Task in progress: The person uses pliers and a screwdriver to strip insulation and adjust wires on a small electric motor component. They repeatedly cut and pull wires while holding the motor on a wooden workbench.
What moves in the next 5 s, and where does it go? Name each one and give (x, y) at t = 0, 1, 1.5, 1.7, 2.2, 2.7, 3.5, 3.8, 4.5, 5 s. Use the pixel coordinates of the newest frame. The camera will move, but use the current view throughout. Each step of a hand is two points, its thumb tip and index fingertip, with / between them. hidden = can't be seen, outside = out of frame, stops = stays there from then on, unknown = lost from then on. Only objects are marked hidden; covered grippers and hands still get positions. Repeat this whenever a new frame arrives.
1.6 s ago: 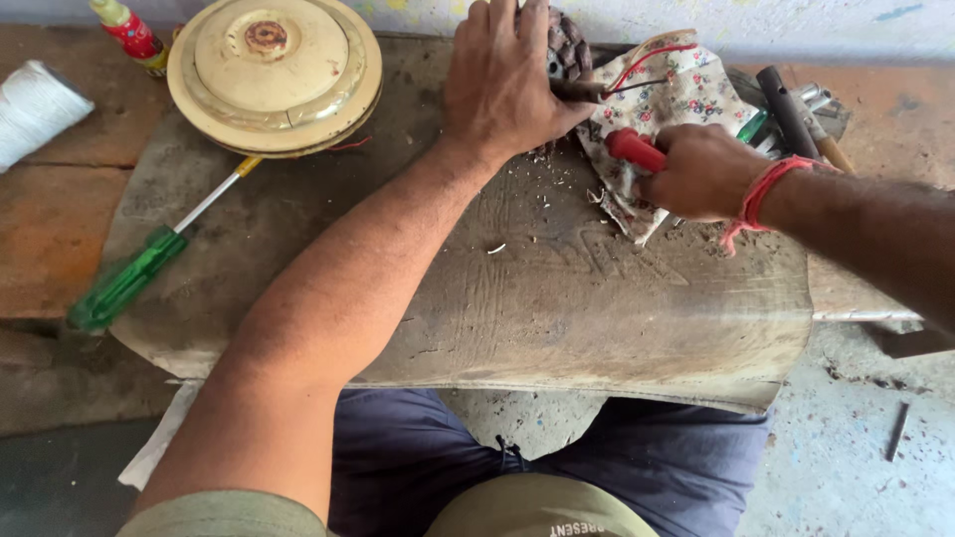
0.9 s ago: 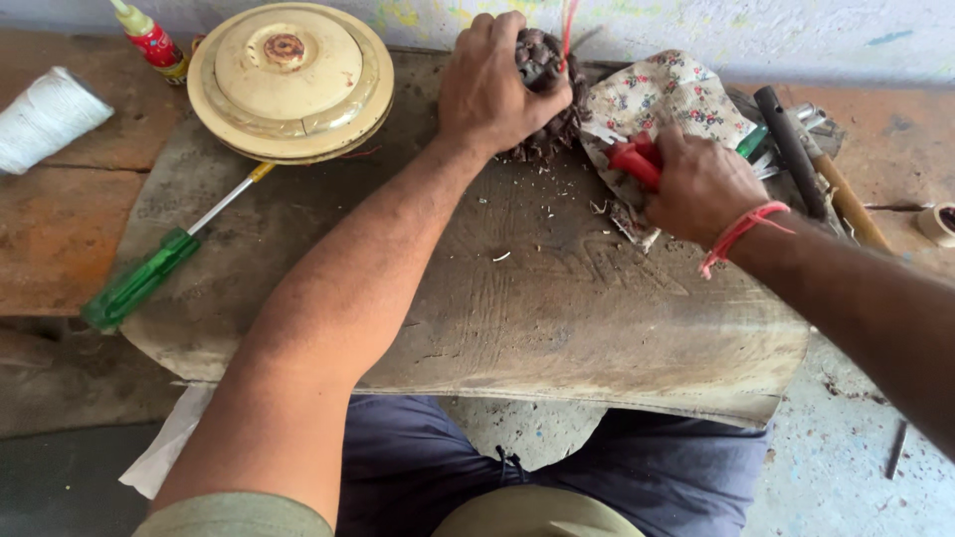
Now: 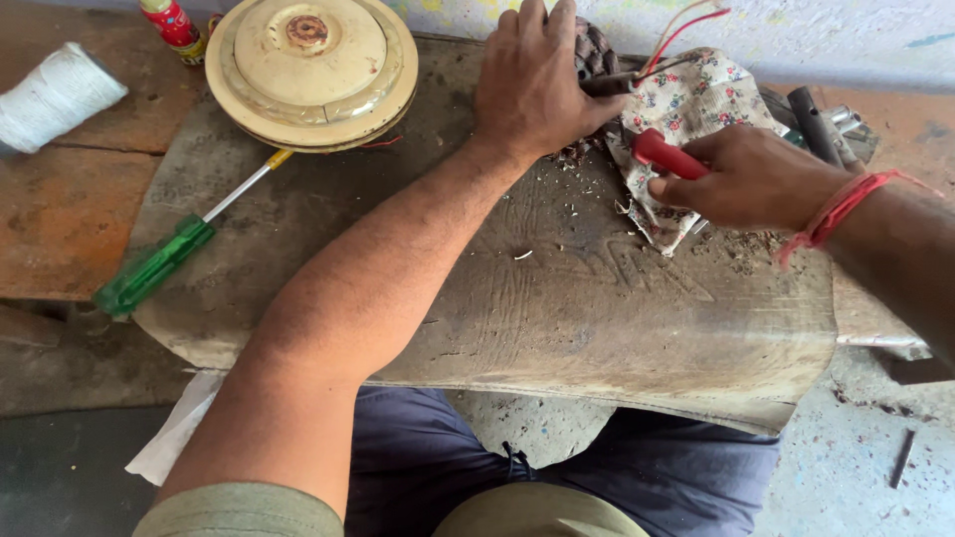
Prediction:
fan motor stator with copper windings: (582, 75) (579, 78) (577, 82) (578, 79) (561, 87) (564, 89) (585, 84) (570, 89) (553, 91) (559, 92)
red-handled cutting pliers: (666, 155) (650, 166) (651, 158) (657, 152) (659, 143) (667, 160) (635, 156) (647, 160) (662, 138) (633, 215)
left hand: (626, 97)/outside (615, 89)/outside (619, 86)/outside (625, 90)/(548, 5) (586, 65)/(543, 25) (597, 72)/(539, 16) (626, 95)/(547, 30) (602, 80)/outside (566, 59)/(551, 32) (555, 48)/(541, 59)
right hand: (657, 190)/(676, 172) (639, 201)/(662, 208) (650, 194)/(682, 167) (662, 192)/(680, 176) (698, 183)/(694, 145) (676, 189)/(684, 160) (627, 195)/(654, 199) (652, 200)/(663, 166) (675, 172)/(677, 140) (702, 186)/(702, 173)

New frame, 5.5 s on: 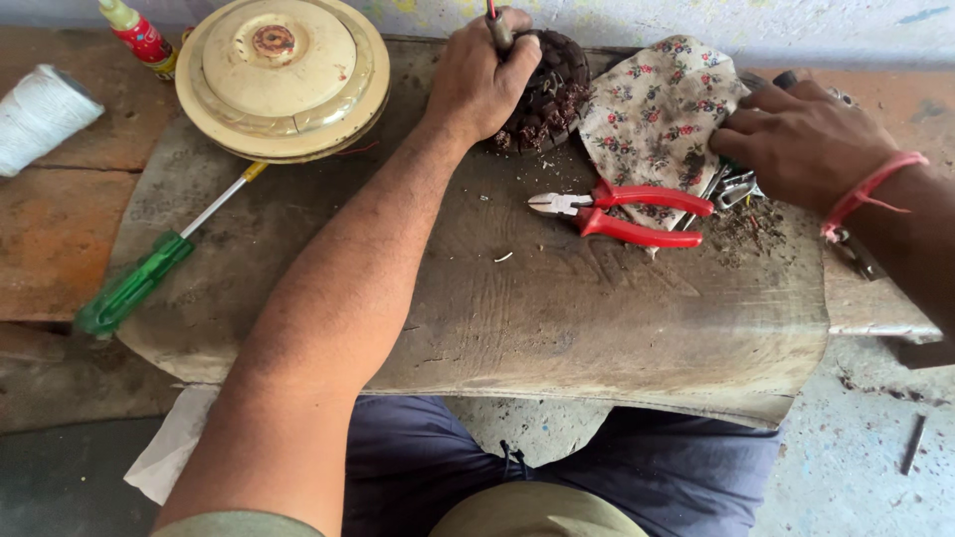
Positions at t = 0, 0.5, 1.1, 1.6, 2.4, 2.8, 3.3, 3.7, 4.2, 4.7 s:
green-handled screwdriver: (728, 161) (874, 41) (692, 134) (682, 127) (683, 144) (678, 114) (666, 159) (645, 144) (719, 96) (776, 157)
right hand: (751, 161)/(723, 142) (797, 92)/(782, 91) (719, 156)/(700, 140) (701, 173)/(682, 138) (680, 165)/(675, 160) (701, 140)/(720, 139) (668, 170)/(670, 142) (641, 170)/(656, 165) (715, 105)/(713, 108) (627, 252)/(638, 210)

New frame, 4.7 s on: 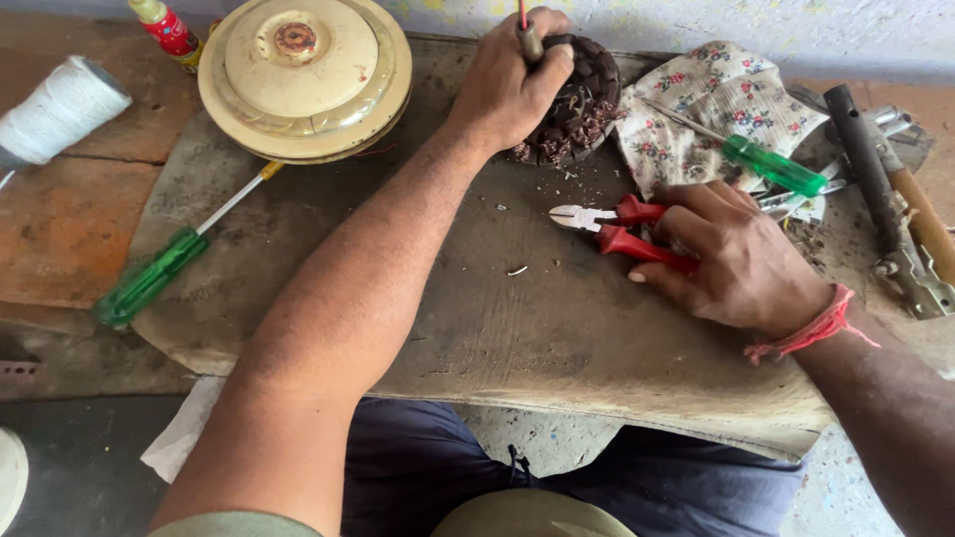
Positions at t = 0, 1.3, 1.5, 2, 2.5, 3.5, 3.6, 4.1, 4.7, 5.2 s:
fan motor stator with copper windings: (567, 101) (539, 57) (546, 65) (545, 68) (544, 69) (557, 76) (567, 81) (568, 143) (558, 135) (550, 131)
red-handled cutting pliers: (633, 231) (683, 83) (667, 88) (663, 95) (670, 95) (734, 54) (733, 59) (713, 74) (724, 77) (716, 84)
left hand: (564, 52)/(562, 26) (527, 24)/outside (528, 31)/(504, 3) (531, 37)/(514, 19) (538, 31)/(510, 29) (569, 41)/(526, 21) (586, 75)/(547, 14) (600, 85)/(533, 64) (579, 84)/(549, 146) (569, 91)/(550, 121)
right hand: (644, 274)/(659, 229) (712, 144)/(698, 60) (687, 143)/(675, 51) (683, 154)/(671, 62) (696, 131)/(693, 84) (726, 108)/(754, 90) (723, 108)/(752, 83) (720, 115)/(738, 88) (722, 121)/(744, 72) (722, 127)/(735, 66)

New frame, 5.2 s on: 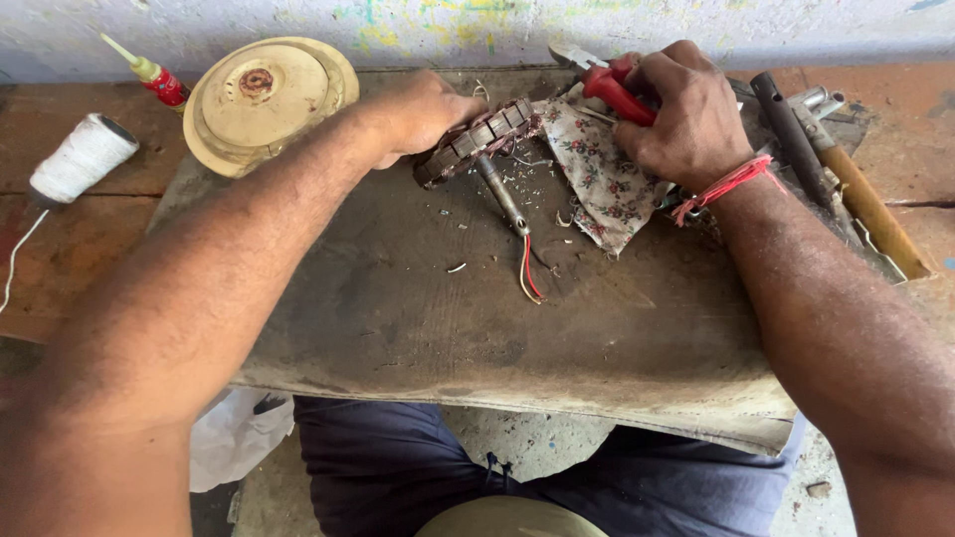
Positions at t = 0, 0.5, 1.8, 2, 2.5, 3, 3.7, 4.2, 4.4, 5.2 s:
fan motor stator with copper windings: (476, 143) (473, 148) (482, 151) (483, 154) (498, 123) (495, 94) (501, 100) (507, 98) (507, 98) (496, 98)
red-handled cutting pliers: (612, 87) (611, 88) (633, 62) (639, 60) (653, 35) (643, 39) (639, 119) (628, 119) (612, 110) (637, 103)
left hand: (485, 106)/(477, 135) (482, 114)/(471, 131) (492, 124)/(480, 87) (508, 117)/(490, 100) (512, 112)/(495, 81) (528, 74)/(506, 53) (529, 63)/(504, 42) (538, 71)/(514, 53) (539, 72)/(512, 57) (525, 39)/(497, 58)
right hand: (627, 125)/(627, 69) (626, 125)/(631, 77) (637, 107)/(659, 86) (643, 104)/(662, 85) (649, 76)/(659, 65) (618, 88)/(628, 82) (642, 169)/(651, 134) (630, 172)/(672, 146) (613, 161)/(675, 156) (667, 144)/(653, 86)

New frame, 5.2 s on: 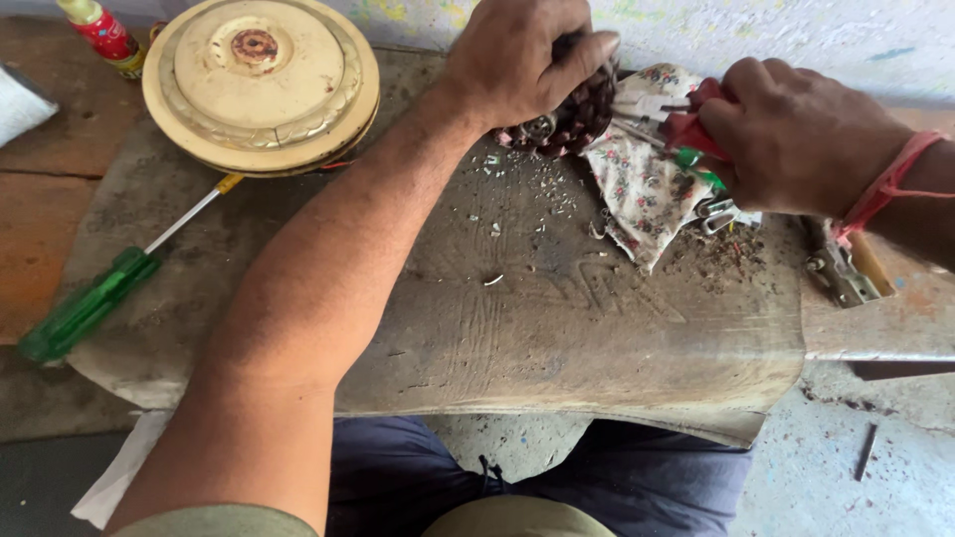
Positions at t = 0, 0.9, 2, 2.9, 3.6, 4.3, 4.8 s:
fan motor stator with copper windings: (564, 101) (585, 107) (560, 102) (583, 114) (590, 117) (562, 103) (537, 85)
red-handled cutting pliers: (689, 122) (717, 140) (673, 122) (703, 153) (687, 151) (688, 132) (655, 82)
left hand: (615, 47)/(566, 60) (639, 101)/(592, 85) (619, 51)/(566, 64) (630, 79)/(583, 74) (641, 117)/(595, 91) (626, 47)/(587, 49) (582, 12)/(569, 19)
right hand: (715, 164)/(708, 108) (694, 177)/(704, 160) (684, 140)/(678, 83) (723, 202)/(720, 183) (690, 196)/(705, 154) (675, 179)/(690, 150) (660, 96)/(675, 53)

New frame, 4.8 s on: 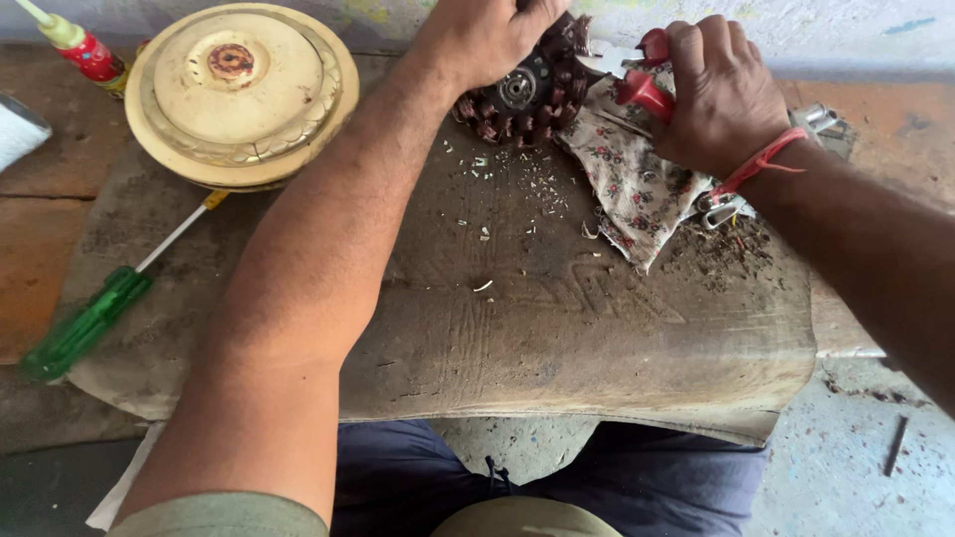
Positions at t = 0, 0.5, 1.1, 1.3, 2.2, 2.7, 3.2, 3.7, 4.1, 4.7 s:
fan motor stator with copper windings: (522, 81) (527, 95) (541, 106) (547, 109) (559, 108) (553, 119) (542, 94) (512, 74) (529, 99) (536, 104)
red-handled cutting pliers: (642, 72) (667, 124) (693, 177) (684, 203) (674, 203) (662, 219) (661, 153) (630, 107) (640, 153) (652, 177)
left hand: (563, 2)/(551, 10) (569, 32)/(528, 52) (586, 64)/(549, 70) (590, 80)/(552, 81) (599, 102)/(566, 88) (590, 61)/(548, 92) outside/(550, 17) outside outside/(518, 25) outside/(515, 44)

